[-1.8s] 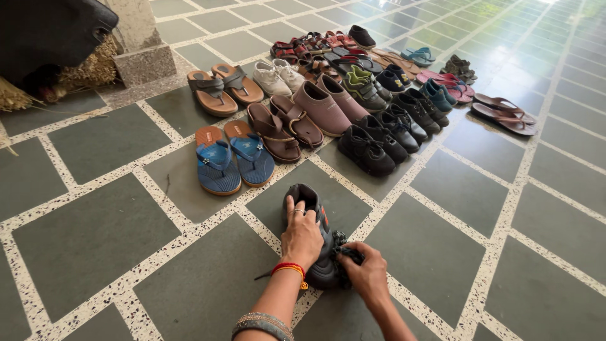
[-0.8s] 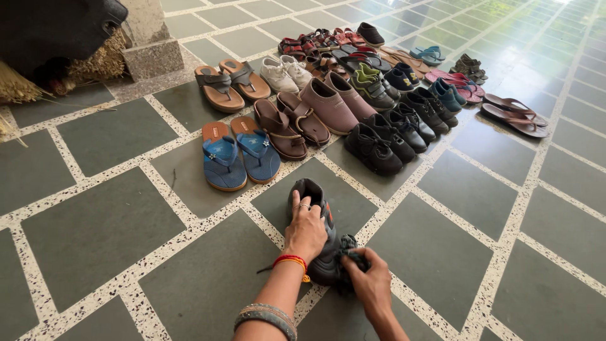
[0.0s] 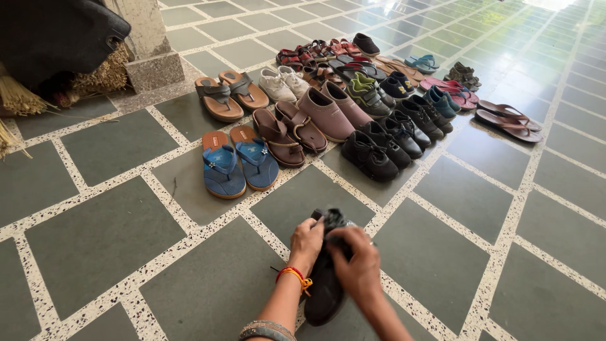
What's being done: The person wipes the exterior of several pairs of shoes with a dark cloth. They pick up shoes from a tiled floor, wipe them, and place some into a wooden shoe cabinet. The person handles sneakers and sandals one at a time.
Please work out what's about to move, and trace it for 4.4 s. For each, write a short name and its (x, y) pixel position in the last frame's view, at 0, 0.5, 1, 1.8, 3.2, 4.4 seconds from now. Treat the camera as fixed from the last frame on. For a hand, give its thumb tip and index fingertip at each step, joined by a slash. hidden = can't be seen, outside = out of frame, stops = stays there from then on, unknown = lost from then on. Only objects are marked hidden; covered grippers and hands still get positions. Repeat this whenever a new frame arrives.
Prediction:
black sneaker with orange logo: (325, 269) (326, 265) (323, 267) (326, 244) (343, 227) (341, 228)
dark cloth: (336, 225) (336, 216) (335, 219) (347, 214) (375, 195) (351, 204)
left hand: (322, 217)/(321, 229) (318, 217)/(318, 233) (315, 221)/(315, 235) (334, 187)/(331, 198) (337, 189)/(350, 203) (332, 193)/(350, 202)
right hand: (330, 243)/(333, 232) (337, 228)/(336, 217) (335, 229)/(334, 219) (339, 232)/(341, 221) (369, 198)/(374, 186) (345, 226)/(343, 209)

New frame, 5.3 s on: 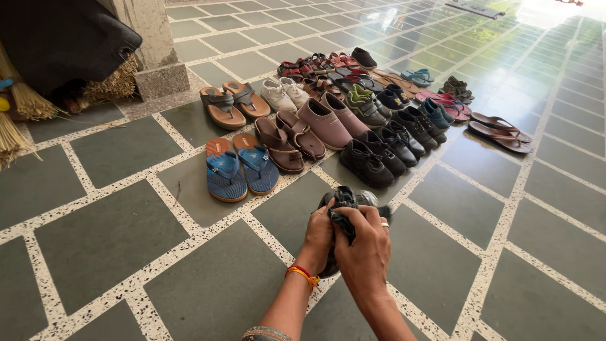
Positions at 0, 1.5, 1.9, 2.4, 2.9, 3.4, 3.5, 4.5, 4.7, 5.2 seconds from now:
black sneaker with orange logo: (338, 232) (324, 202) (310, 236) (324, 224) (307, 233) (308, 234) (308, 234) (312, 229) (314, 233) (291, 232)
dark cloth: (347, 208) (363, 237) (327, 245) (351, 244) (356, 246) (348, 238) (347, 237) (347, 241) (354, 249) (316, 240)
left hand: (331, 200)/(349, 208) (318, 210)/(319, 217) (313, 252)/(318, 259) (336, 229)/(328, 243) (334, 228)/(334, 241) (329, 237)/(335, 246) (330, 239)/(338, 247) (331, 237)/(340, 245) (332, 239)/(339, 250) (294, 232)/(282, 254)
right hand: (339, 226)/(339, 214) (353, 229)/(354, 220) (321, 250)/(322, 238) (345, 253)/(349, 244) (350, 251)/(354, 245) (344, 237)/(343, 234) (343, 236)/(346, 231) (344, 243)/(348, 234) (355, 240)/(359, 232) (312, 257)/(314, 242)

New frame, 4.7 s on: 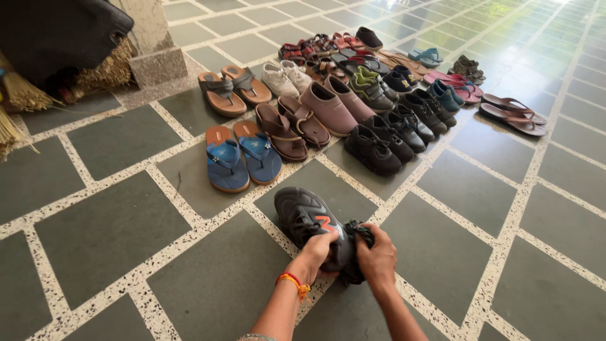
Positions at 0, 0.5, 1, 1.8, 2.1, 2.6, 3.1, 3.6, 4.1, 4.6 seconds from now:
black sneaker with orange logo: (315, 225) (291, 225) (291, 233) (286, 234) (284, 224) (283, 234) (274, 225) (274, 223) (277, 220) (278, 214)
dark cloth: (358, 242) (316, 236) (305, 209) (292, 201) (292, 250) (285, 199) (281, 197) (288, 200) (291, 204) (300, 190)
left hand: (335, 231)/(342, 242) (293, 225)/(281, 247) (283, 225)/(269, 240) (281, 226)/(266, 240) (282, 224)/(266, 241) (278, 227)/(263, 239) (280, 229)/(270, 205) (303, 244)/(269, 210) stops
right hand: (359, 233)/(363, 224) (312, 254)/(313, 237) (313, 217)/(304, 207) (298, 211)/(297, 205) (298, 255)/(294, 245) (294, 207)/(291, 200) (289, 200)/(284, 190) (295, 204)/(293, 195) (297, 209)/(297, 198) (288, 174)/(290, 171)

